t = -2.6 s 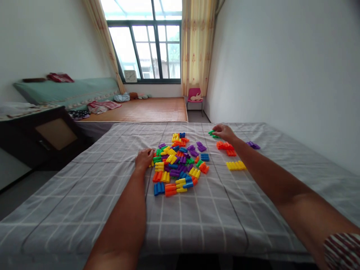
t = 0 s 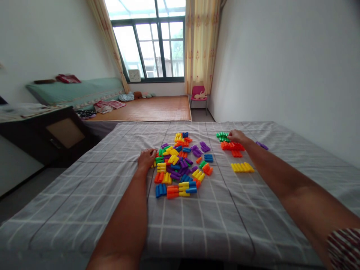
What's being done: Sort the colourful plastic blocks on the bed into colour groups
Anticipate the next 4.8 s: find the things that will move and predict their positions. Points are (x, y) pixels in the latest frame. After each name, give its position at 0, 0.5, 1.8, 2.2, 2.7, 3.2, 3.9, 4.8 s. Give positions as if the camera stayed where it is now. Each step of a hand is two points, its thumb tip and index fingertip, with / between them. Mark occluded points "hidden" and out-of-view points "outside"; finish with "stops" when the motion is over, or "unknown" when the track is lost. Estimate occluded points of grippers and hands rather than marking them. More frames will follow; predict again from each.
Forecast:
green plastic block: hidden hidden (219, 135) (228, 136) (227, 138) hidden hidden hidden
green plastic block: hidden hidden (161, 152) (161, 152) (161, 152) (161, 152) (164, 153) (231, 136)
right hand: (228, 138)/(230, 140) (195, 161)/(190, 161) (218, 138)/(219, 136) (229, 139)/(229, 136) (227, 137)/(226, 136) (165, 152)/(166, 152) (171, 152)/(166, 150) (235, 141)/(233, 139)

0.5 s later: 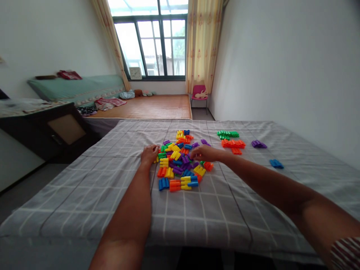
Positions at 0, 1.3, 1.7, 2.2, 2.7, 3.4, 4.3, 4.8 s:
green plastic block: hidden (220, 132) (228, 135) (227, 136) hidden hidden hidden hidden
green plastic block: hidden (163, 149) (163, 149) (163, 149) (163, 149) (166, 149) (231, 135) (227, 136)
right hand: (196, 157)/(191, 157) (219, 136)/(220, 133) (229, 137)/(229, 134) (227, 135)/(226, 134) (168, 148)/(168, 148) (172, 148)/(168, 146) (234, 139)/(233, 137) (227, 134)/(223, 134)

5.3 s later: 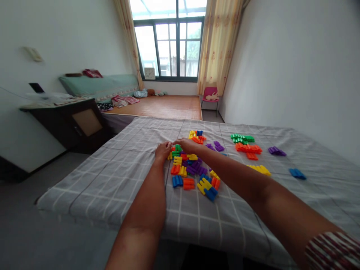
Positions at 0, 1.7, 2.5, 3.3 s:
green plastic block: (178, 148) (251, 140) (251, 140) hidden
green plastic block: (175, 154) (175, 154) (175, 154) (232, 132)

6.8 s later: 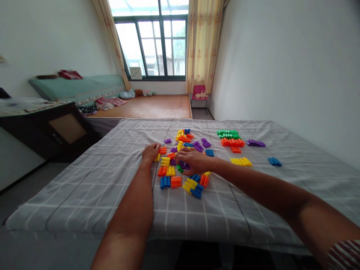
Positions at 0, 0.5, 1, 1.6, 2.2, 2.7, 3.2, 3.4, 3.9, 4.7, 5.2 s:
green plastic block: (181, 170) (231, 129) (227, 131) hidden hidden hidden hidden hidden hidden hidden hidden
purple plastic block: (197, 146) (197, 146) (197, 146) (204, 146) (275, 138) (269, 144) stops
right hand: (184, 173)/(178, 165) (228, 135)/(227, 129) (229, 135)/(222, 132) (202, 150)/(201, 145) (269, 138)/(266, 136) (272, 147)/(267, 139) (270, 146)/(268, 140) (269, 146)/(267, 139) (275, 146)/(271, 141) (276, 151)/(279, 153) (258, 153)/(258, 147)

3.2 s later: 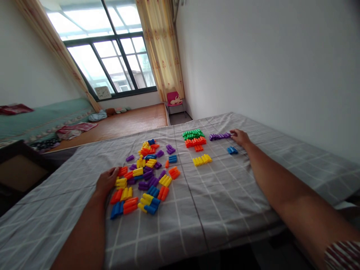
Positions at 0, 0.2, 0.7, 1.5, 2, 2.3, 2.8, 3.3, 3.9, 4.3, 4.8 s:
orange plastic block: (174, 173) (174, 173) (174, 173) (174, 173) (174, 173) (174, 173) (170, 174) (175, 168) (168, 174) (168, 167) (168, 167)
yellow plastic block: (165, 181) (165, 181) (165, 181) (165, 181) (165, 181) (165, 181) (165, 181) (165, 181) (165, 181) (165, 186) (186, 149)
right hand: (232, 137)/(230, 132) (231, 137)/(228, 132) (236, 136)/(232, 133) (235, 142)/(239, 143) (217, 148)/(217, 142) (174, 174)/(168, 170) (168, 170)/(164, 167) (170, 177)/(171, 167) (166, 176)/(162, 175) (168, 194)/(159, 188) (188, 150)/(188, 144)

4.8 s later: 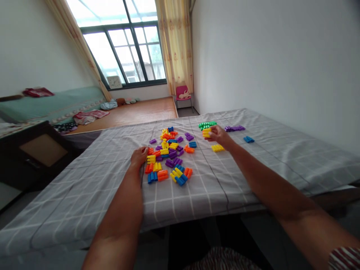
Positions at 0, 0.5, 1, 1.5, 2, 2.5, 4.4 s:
yellow plastic block: (206, 133) (222, 131) (236, 128) (229, 145) stops
yellow plastic block: (174, 146) (174, 146) (174, 146) (174, 146) (174, 146) (174, 146) (185, 161)
left hand: (148, 149)/(149, 149) (147, 148)/(148, 149) (147, 148)/(148, 148) (147, 148)/(148, 149) (148, 148)/(149, 149) (148, 148)/(149, 150) (174, 129)/(172, 128)

